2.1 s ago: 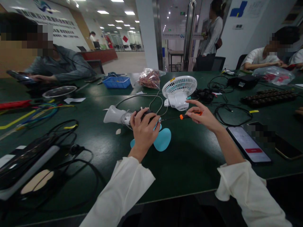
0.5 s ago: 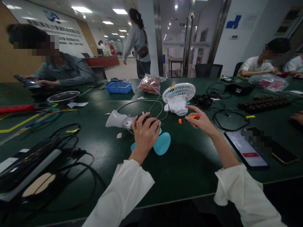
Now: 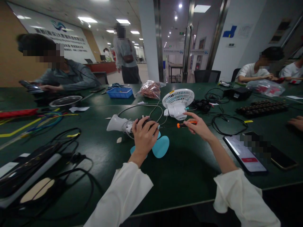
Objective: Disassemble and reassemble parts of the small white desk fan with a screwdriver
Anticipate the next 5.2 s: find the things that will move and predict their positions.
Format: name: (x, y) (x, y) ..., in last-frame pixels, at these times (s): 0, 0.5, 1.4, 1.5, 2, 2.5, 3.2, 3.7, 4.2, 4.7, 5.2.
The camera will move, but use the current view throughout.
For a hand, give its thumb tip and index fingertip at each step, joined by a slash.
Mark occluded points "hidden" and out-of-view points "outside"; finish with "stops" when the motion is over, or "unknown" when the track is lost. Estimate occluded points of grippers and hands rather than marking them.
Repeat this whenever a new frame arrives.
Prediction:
orange and black screwdriver: (185, 124) (181, 124) (178, 128) (178, 128) (174, 131) (174, 138) (174, 138) (174, 138) (174, 138) (174, 138) (191, 131)
cageless fan with blue blades and exposed motor: (138, 130) (136, 127) (131, 112) stops
left hand: (157, 128)/(159, 126) (155, 124)/(157, 122) (147, 108)/(149, 106) (145, 107)/(147, 103) (160, 114)/(157, 104) (171, 125)/(174, 126) (174, 127)/(176, 128) (174, 127)/(176, 128) (175, 127)/(177, 128) (172, 124)/(174, 122) (162, 119)/(163, 116)
right hand: (184, 123)/(183, 115) (181, 126)/(179, 117) (177, 129)/(177, 122) (177, 129)/(177, 122) (176, 135)/(172, 129) (189, 124)/(190, 116) (187, 120)/(186, 116) (186, 121)/(188, 113) (194, 130)/(191, 128) (180, 128)/(179, 126) (191, 134)/(191, 133)

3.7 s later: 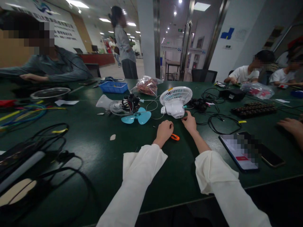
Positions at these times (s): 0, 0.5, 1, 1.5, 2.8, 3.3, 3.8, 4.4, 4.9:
orange and black screwdriver: (172, 136) (172, 136) (172, 136) (189, 130) (203, 136) stops
small white desk fan with grille: (175, 102) (175, 102) (175, 102) (175, 102) hidden (167, 113) (162, 117) stops
small teal fan knob: (185, 107) (185, 107) (185, 107) (185, 107) (185, 107) (178, 121) (176, 126) (172, 129) (172, 128)
left hand: (172, 126)/(174, 127) (172, 125)/(175, 126) (169, 122)/(172, 120) (160, 117)/(160, 114) (162, 118)/(163, 115) (168, 120)/(170, 114) (171, 129)/(174, 122) (165, 128)/(169, 120) (166, 128)/(169, 121)
right hand: (184, 120)/(185, 112) (191, 129)/(189, 127) (178, 126)/(176, 124) (189, 133)/(188, 132) unknown

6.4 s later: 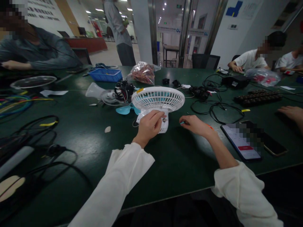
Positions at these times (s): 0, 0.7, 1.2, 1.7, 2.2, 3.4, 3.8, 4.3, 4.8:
small teal fan knob: (182, 123) (185, 122) (185, 125) (184, 120) (195, 109) (191, 116) (186, 124) stops
right hand: (182, 125)/(179, 124) (185, 124)/(184, 124) (184, 121)/(182, 122) (183, 119)/(180, 120) (194, 110)/(193, 108) (192, 117)/(190, 115) (188, 122)/(186, 120) (193, 119)/(191, 119) (195, 119)/(192, 119)

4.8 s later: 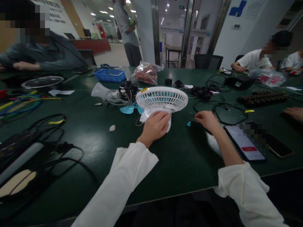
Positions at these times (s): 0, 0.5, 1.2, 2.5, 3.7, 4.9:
small white desk fan with grille: (160, 107) (162, 107) (161, 105) (159, 105) (183, 102) (181, 102)
left hand: (166, 121)/(172, 116) (167, 123)/(173, 117) (169, 120)/(167, 108) (168, 118)/(168, 119) (186, 115)/(185, 112) (144, 94)/(145, 94)
right hand: (197, 118)/(194, 118) (194, 120)/(193, 120) (207, 113)/(204, 114) (195, 120)/(198, 121) stops

